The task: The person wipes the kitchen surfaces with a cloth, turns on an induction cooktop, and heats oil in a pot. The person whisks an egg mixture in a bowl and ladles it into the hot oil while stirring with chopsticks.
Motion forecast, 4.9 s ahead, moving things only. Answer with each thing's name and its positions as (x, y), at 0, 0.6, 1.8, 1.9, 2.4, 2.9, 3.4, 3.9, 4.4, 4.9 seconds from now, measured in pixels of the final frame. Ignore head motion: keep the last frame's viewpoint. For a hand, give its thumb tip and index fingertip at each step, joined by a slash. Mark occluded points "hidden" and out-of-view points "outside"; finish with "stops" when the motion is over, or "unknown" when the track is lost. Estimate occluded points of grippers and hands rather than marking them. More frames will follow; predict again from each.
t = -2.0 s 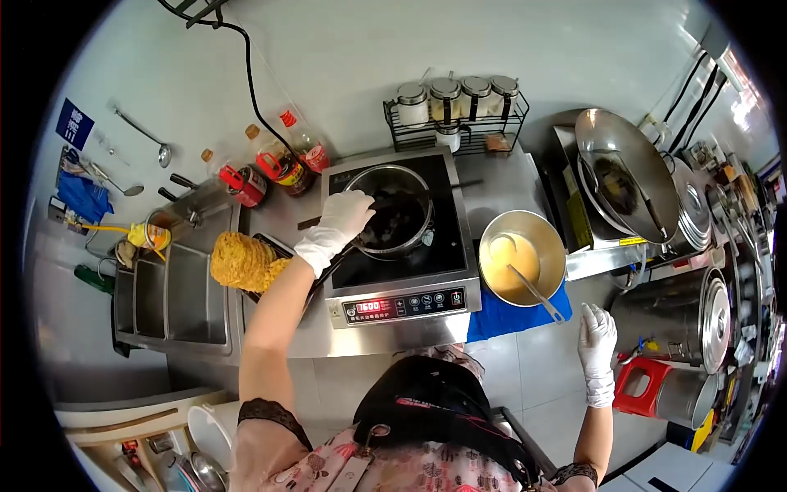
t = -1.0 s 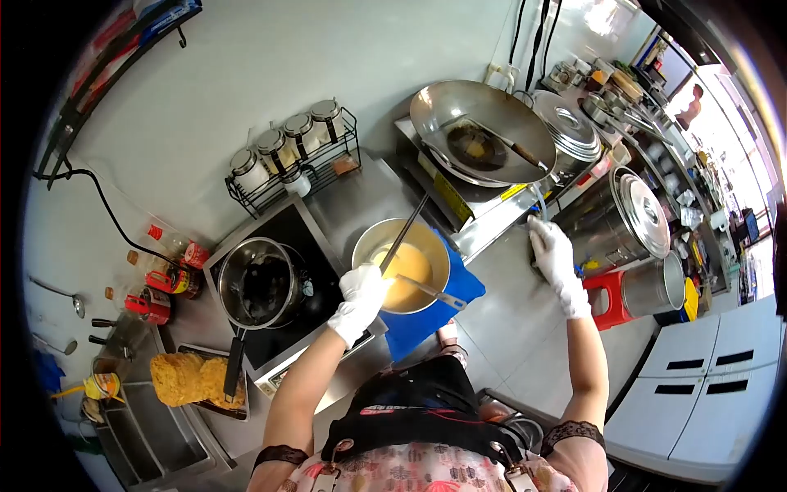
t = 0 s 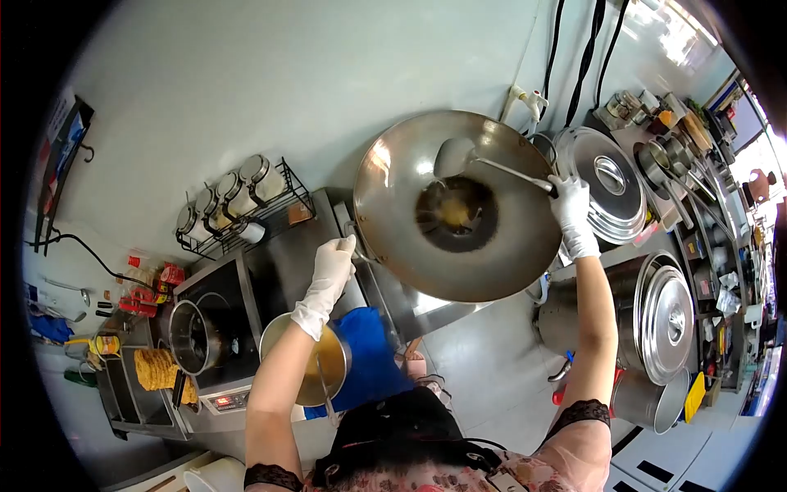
large metal wok: (456, 207) (462, 208) (263, 368) (244, 371) (198, 372) (178, 372) (164, 369) (158, 362) (147, 368) (144, 366)
metal spatula with dark handle: (494, 165) (498, 127) (221, 151) (190, 164) (123, 192) (105, 197) (94, 196) (92, 198) (85, 215) (83, 219)
left hand: (353, 238)/(356, 248) (351, 231)/(359, 242) (175, 402)/(181, 413) (172, 404)/(177, 414) (171, 398)/(173, 407) (174, 395)/(174, 401) (177, 393)/(177, 400) (183, 388)/(184, 397) (181, 391)/(182, 400) (188, 387)/(189, 398)
right hand: (553, 193)/(553, 182) (555, 149)/(555, 141) (298, 114)/(256, 92) (220, 128)/(191, 113) (78, 182)/(77, 172) unknown

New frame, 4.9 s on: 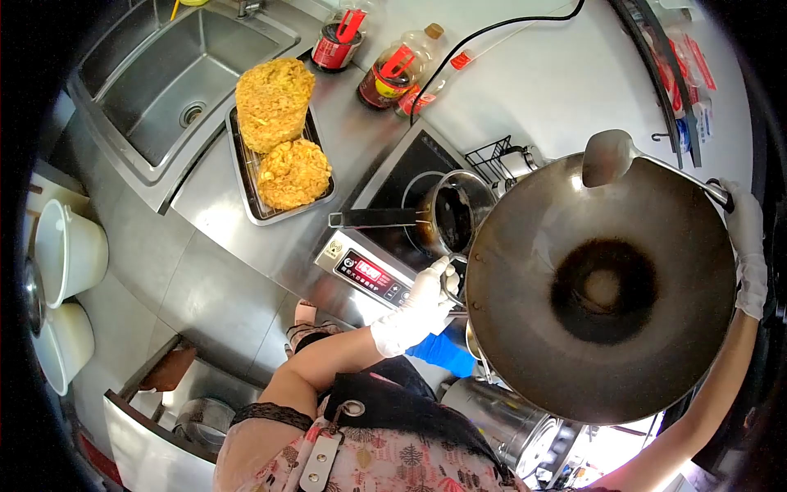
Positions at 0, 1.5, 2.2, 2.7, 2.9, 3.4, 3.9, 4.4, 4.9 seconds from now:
large metal wok: (601, 288) (617, 266) (616, 264) (600, 296) (581, 310) (579, 313) (607, 358) (589, 348) (581, 329)
metal spatula with dark handle: (655, 162) (645, 121) (642, 117) (654, 147) (660, 204) (598, 306) (633, 366) (619, 341) (607, 324)
left hand: (447, 257)/(448, 271) (450, 261)/(453, 276) (450, 262)/(453, 277) (434, 235)/(438, 240) (461, 188)/(458, 203) (719, 324)/(709, 313) (660, 323)/(653, 326) (598, 286)/(593, 292) (574, 279)/(569, 285)
right hand: (728, 201)/(725, 180) (737, 139)/(727, 123) (725, 124)/(717, 118) (728, 199)/(722, 186) (692, 276)/(692, 265) (558, 338)/(562, 334) (601, 388)/(603, 388) (608, 370)/(609, 371) (601, 353)/(601, 353)

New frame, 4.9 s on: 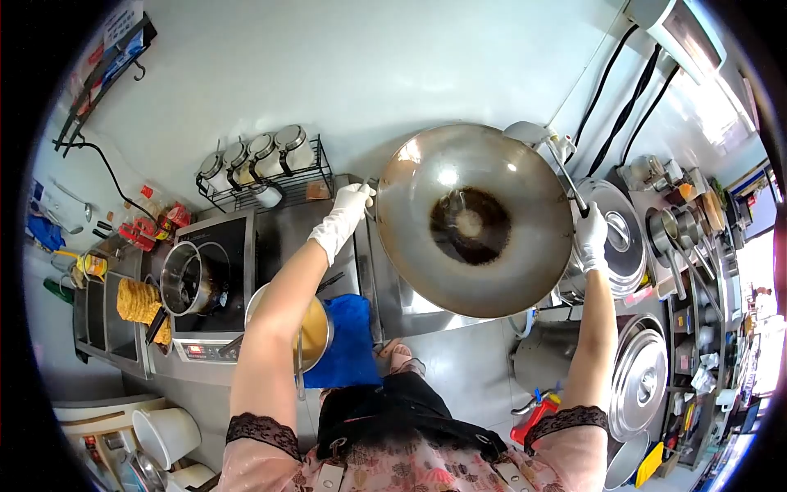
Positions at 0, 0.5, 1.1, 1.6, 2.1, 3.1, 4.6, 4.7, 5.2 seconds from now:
large metal wok: (473, 220) (465, 223) (454, 222) stops
metal spatula with dark handle: (557, 161) (553, 178) (495, 217) (483, 232) stops
pair of long dark chopsticks: (322, 285) (322, 285) (322, 285) (364, 293) (405, 225) (346, 237) (383, 283) (380, 289) (378, 282)
left hand: (367, 185)/(374, 195) (358, 189)/(351, 187) (240, 373)/(235, 363) (166, 373)/(162, 363) (141, 350)/(129, 339) (155, 338)/(149, 321) (144, 340)/(135, 319) (143, 339)/(135, 320) (142, 339)/(132, 325)
right hand: (584, 211)/(587, 210) (574, 214)/(581, 218) (518, 256)/(528, 250) (246, 340)/(241, 329) (157, 328)/(149, 318) (154, 289)/(157, 282) (144, 329)/(147, 321) (179, 333)/(185, 327) (197, 341)/(201, 330)

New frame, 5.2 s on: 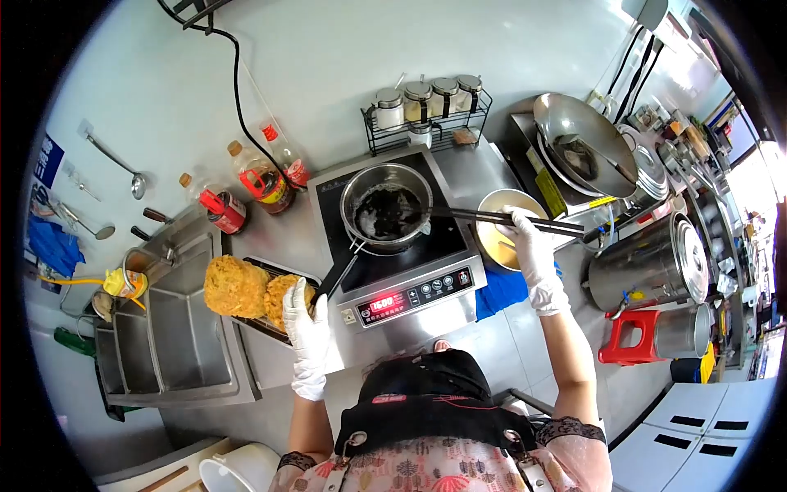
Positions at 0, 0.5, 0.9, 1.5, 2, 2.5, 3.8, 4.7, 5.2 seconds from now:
pair of long dark chopsticks: (504, 219) (493, 218) (492, 199) (445, 174) (436, 168) (448, 154) (415, 141) (398, 137) (397, 136)
left hand: (324, 299)/(303, 280) (346, 310)/(327, 294) (333, 305)/(311, 288) (329, 304)/(317, 288) (320, 303)/(308, 286) (304, 307)/(287, 293) unknown
right hand: (517, 214)/(509, 208) (515, 213)/(507, 208) (498, 197)/(489, 194) (428, 174)/(425, 178) (433, 164)/(428, 162) (455, 145)/(447, 142) (410, 135)/(408, 131) (389, 136)/(387, 135) (385, 132)/(389, 134)

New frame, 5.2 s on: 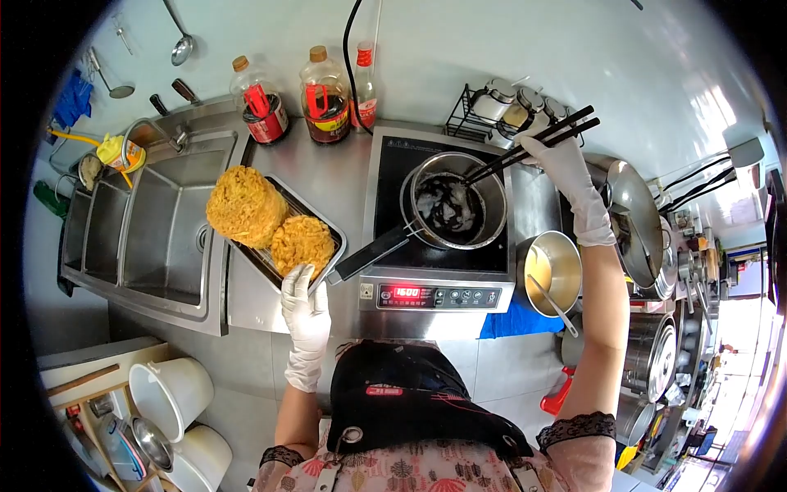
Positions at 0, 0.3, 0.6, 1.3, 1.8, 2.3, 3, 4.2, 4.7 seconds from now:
pair of long dark chopsticks: (529, 148) (527, 145) (524, 140) (533, 145) (539, 156) (544, 145) (522, 135) (543, 155) (536, 151)
right hand: (521, 138)/(521, 140) (521, 136)/(520, 136) (517, 135)/(519, 134) (525, 137)/(521, 137) (533, 143)/(532, 145) (548, 129)/(542, 127) (513, 125)/(511, 124) (540, 146)/(536, 145) (535, 139)/(533, 133)

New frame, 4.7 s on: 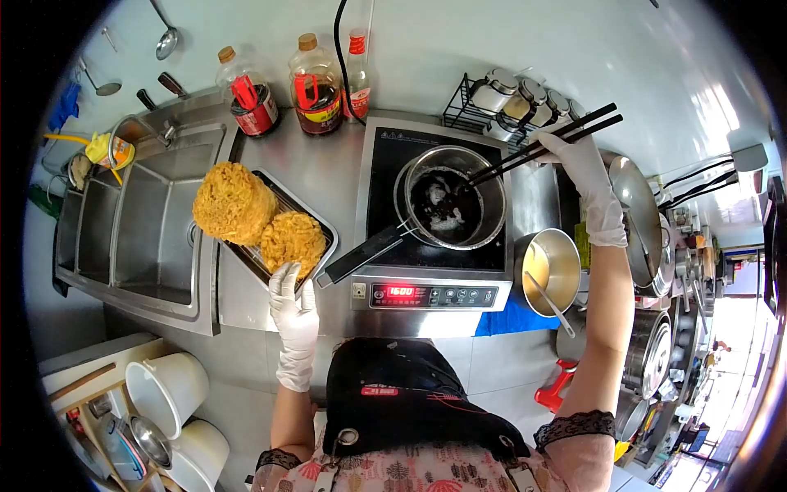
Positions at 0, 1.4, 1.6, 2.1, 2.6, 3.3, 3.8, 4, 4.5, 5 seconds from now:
pair of long dark chopsticks: (540, 149) (554, 191) (555, 190) (556, 189) (564, 192) (565, 193) (580, 207) (587, 254) (523, 316) (524, 330)
left hand: (309, 283)/(297, 266) (302, 284)/(289, 268) (301, 283)/(288, 267) (301, 281)/(290, 264) (307, 282)/(298, 263) (314, 283)/(305, 264) (317, 281)/(309, 263) (326, 279)/(318, 259) (363, 291)/(359, 271) (464, 335)/(469, 331)
right hand: (539, 136)/(537, 129) (568, 178)/(564, 172) (569, 177)/(564, 172) (569, 175)/(562, 173) (568, 179)/(563, 178) (566, 183)/(561, 180) (579, 198)/(574, 192) (592, 255)/(587, 242) (520, 333)/(527, 323) (518, 354)/(522, 341)

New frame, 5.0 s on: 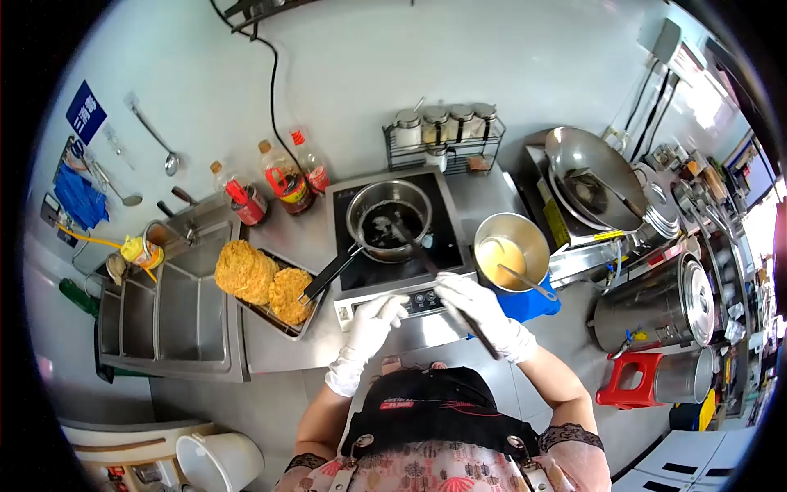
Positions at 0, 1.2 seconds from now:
pair of long dark chopsticks: (440, 280) (420, 280)
left hand: (398, 303)/(407, 302) (420, 263)/(432, 262)

